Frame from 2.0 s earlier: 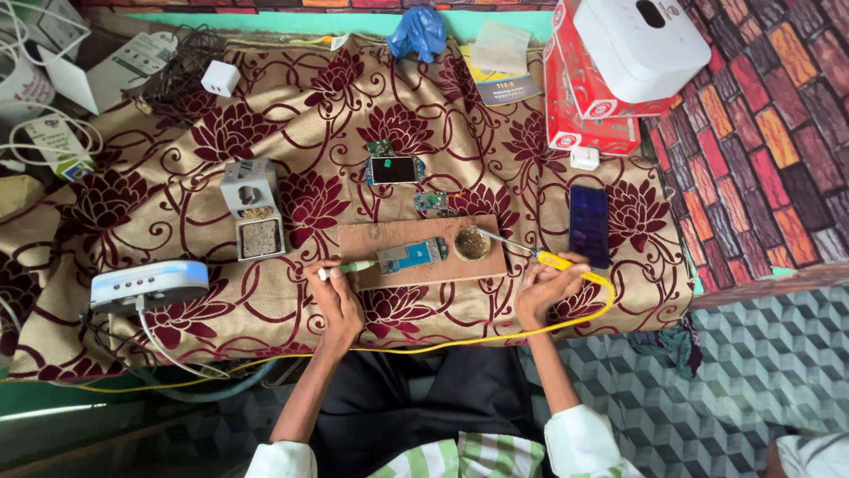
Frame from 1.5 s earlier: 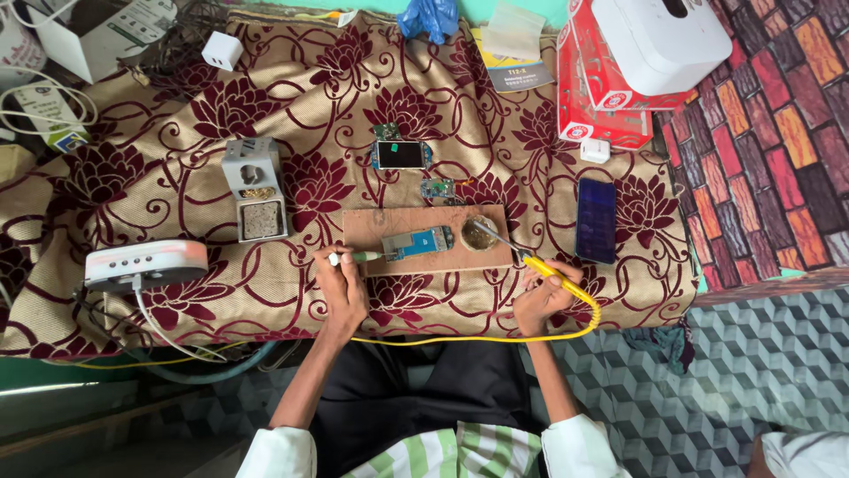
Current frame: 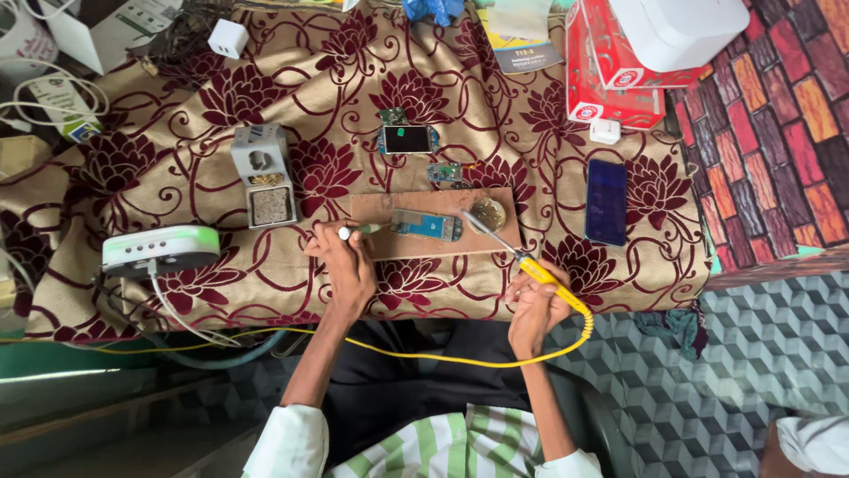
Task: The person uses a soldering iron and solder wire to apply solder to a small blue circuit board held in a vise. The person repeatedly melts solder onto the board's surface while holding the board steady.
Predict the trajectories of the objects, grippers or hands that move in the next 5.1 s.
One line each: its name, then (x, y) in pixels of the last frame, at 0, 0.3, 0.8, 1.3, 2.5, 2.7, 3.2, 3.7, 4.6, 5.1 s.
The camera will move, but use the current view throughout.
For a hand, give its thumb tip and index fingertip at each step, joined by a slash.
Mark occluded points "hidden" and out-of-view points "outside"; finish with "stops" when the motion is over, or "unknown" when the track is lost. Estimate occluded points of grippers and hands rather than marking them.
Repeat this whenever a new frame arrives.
yellow soldering iron: (531, 267) (517, 268) (547, 265) (545, 273) (512, 240) (513, 246) (527, 230) (522, 238) (512, 227) (483, 206)
green and white screwdriver: (362, 231) (362, 242) (363, 241) (367, 243) (341, 243) (341, 239) (346, 232) (346, 229) (350, 232) (356, 236)
blue circuit board with metal shields: (426, 224) (418, 225) (420, 220) (413, 226) (407, 219) (407, 224) (412, 219) (417, 222) stops
left hand: (357, 233)/(354, 229) (354, 238)/(355, 235) (356, 241)/(358, 236) (359, 244)/(360, 237) (330, 251)/(337, 238) (329, 245)/(335, 235) (333, 237)/(337, 229) (335, 231)/(340, 226) (340, 232)/(347, 228) (348, 241)/(348, 231)
right hand: (556, 286)/(542, 262) (549, 283)/(527, 264) (580, 286)/(556, 263) (580, 292)/(558, 269) (548, 246)/(520, 239) (550, 250)/(522, 243) (567, 233)/(539, 229) (563, 239)/(534, 239) (536, 218)/(519, 220) (485, 190)/(487, 207)

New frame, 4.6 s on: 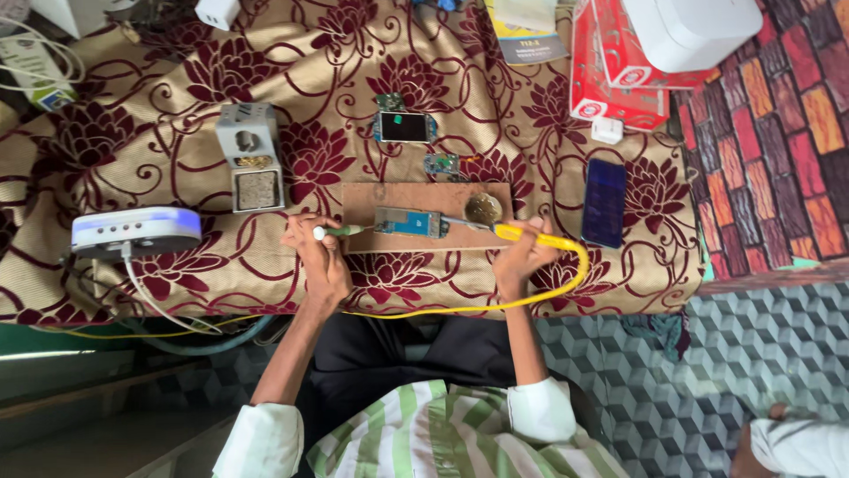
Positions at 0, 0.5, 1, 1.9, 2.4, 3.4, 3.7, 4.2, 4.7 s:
yellow soldering iron: (507, 232) (480, 212) (472, 210) (488, 204) (501, 219) (516, 257) (512, 252) (499, 215) (495, 210)
green and white screwdriver: (340, 231) (346, 237) (346, 240) (374, 237) (364, 225) (359, 233) (363, 233) (364, 228) (361, 223)
left hand: (329, 232)/(336, 226) (337, 242)/(337, 230) (337, 239)/(345, 237) (377, 236)/(375, 232) (374, 230)/(373, 227) (372, 232)/(370, 226) (375, 233)/(372, 227) (377, 230)/(375, 227) (374, 223)/(375, 225)
right hand: (532, 224)/(515, 225) (483, 195)/(483, 212) (472, 191)/(477, 207) (498, 184)/(491, 199) (518, 200)/(500, 212) (559, 260)/(527, 254) (552, 252)/(523, 252) (535, 199)/(509, 213) (510, 197)/(501, 203)

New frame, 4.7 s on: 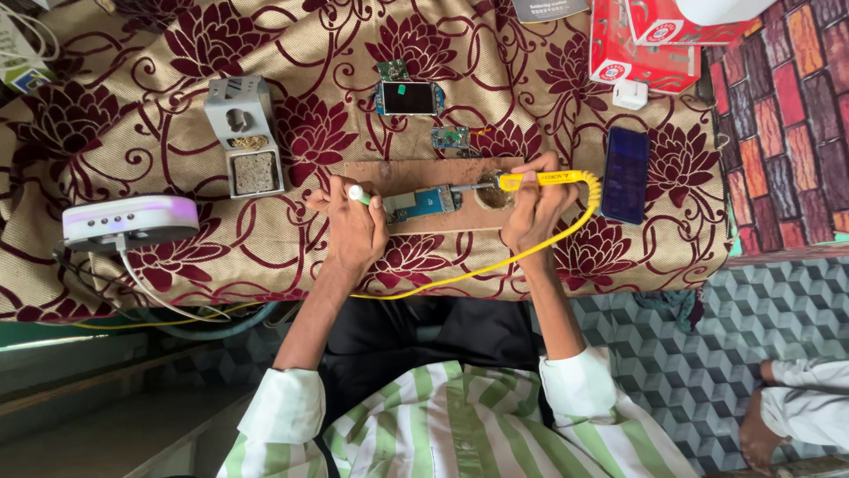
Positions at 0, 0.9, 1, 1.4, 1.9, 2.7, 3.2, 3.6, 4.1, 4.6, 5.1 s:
yellow soldering iron: (511, 182) (538, 221) (538, 225) (546, 231) (540, 233) (541, 231) (547, 228) (530, 222) (527, 216) (520, 210) (504, 190)
right hand: (528, 168)/(517, 174) (568, 214)/(543, 237) (570, 219)/(547, 242) (594, 234)/(556, 229) (587, 235)/(553, 230) (590, 229)/(553, 228) (597, 228)/(562, 224) (577, 216)/(545, 218) (569, 203)/(543, 213) (551, 195)/(532, 205) (519, 166)/(510, 182)

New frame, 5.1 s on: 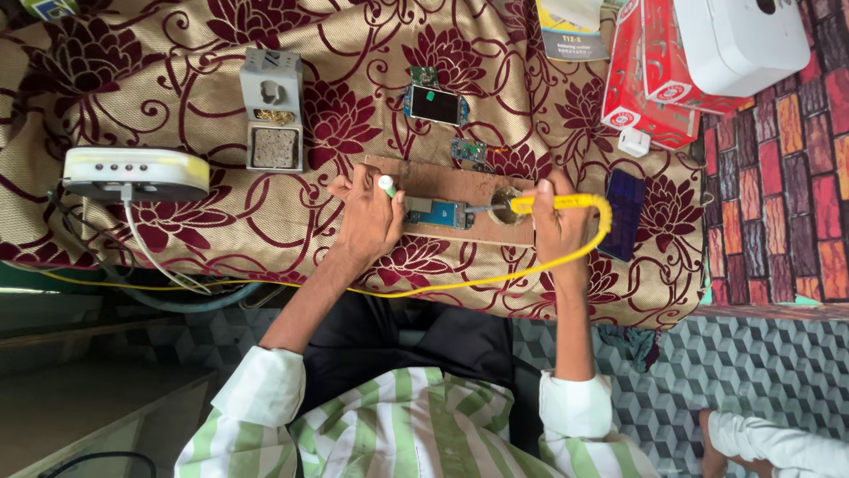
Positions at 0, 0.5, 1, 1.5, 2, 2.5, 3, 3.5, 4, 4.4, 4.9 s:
yellow soldering iron: (524, 204) (529, 207) (526, 213) (557, 249) (546, 247) (539, 243) (544, 247) (532, 241) (539, 256) (541, 244) (545, 236)
right hand: (543, 184)/(530, 198) (545, 194)/(532, 203) (531, 208)/(539, 222) (591, 252)/(562, 244) (577, 247)/(551, 242) (573, 239)/(548, 240) (580, 250)/(555, 242) (564, 239)/(536, 235) (586, 257)/(545, 249) (586, 253)/(550, 240) (584, 248)/(557, 230)

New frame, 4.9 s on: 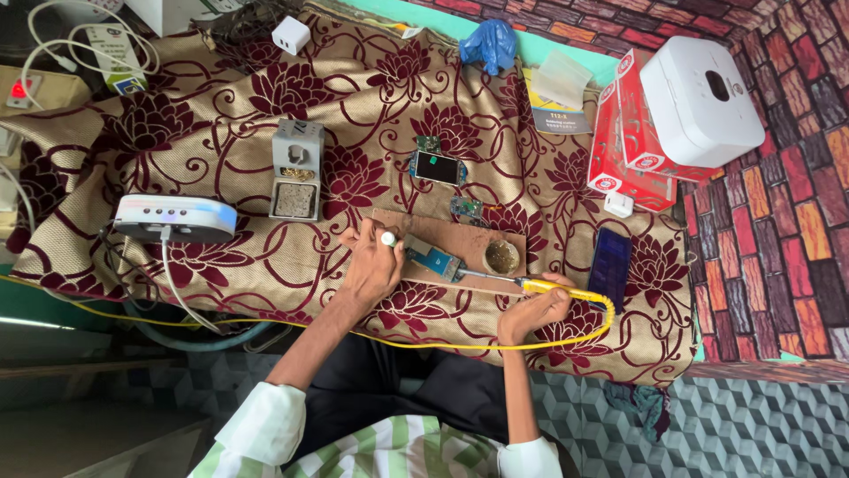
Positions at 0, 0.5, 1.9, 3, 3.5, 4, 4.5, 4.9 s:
right hand: (568, 296)/(545, 281) (551, 284)/(537, 271) (558, 295)/(534, 284) (568, 293)/(538, 286) (578, 298)/(545, 291) (577, 296)/(547, 290) (580, 300)/(550, 290) (566, 292)/(548, 288)

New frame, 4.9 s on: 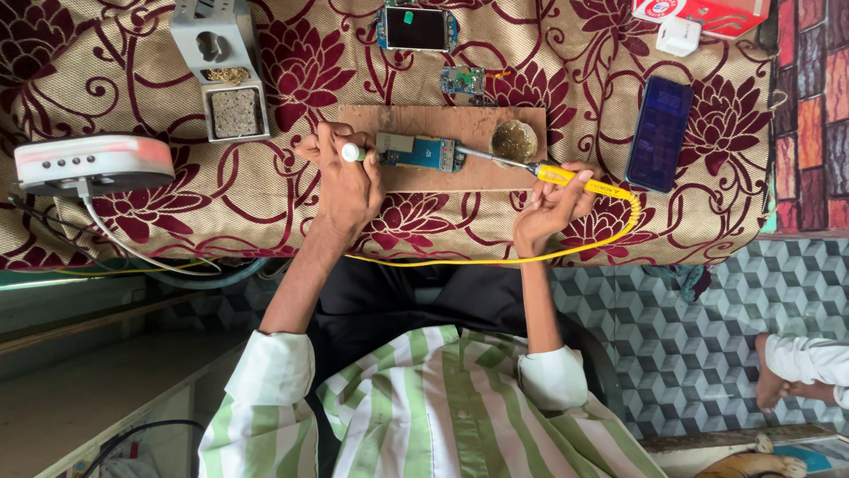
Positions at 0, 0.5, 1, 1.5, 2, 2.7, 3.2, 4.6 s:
right hand: (591, 177)/(569, 172) (603, 189)/(570, 179) (600, 179)/(565, 171) (598, 179)/(566, 174) (597, 182)/(565, 176) (596, 187)/(567, 176) (596, 188)/(566, 175) (606, 195)/(578, 180)

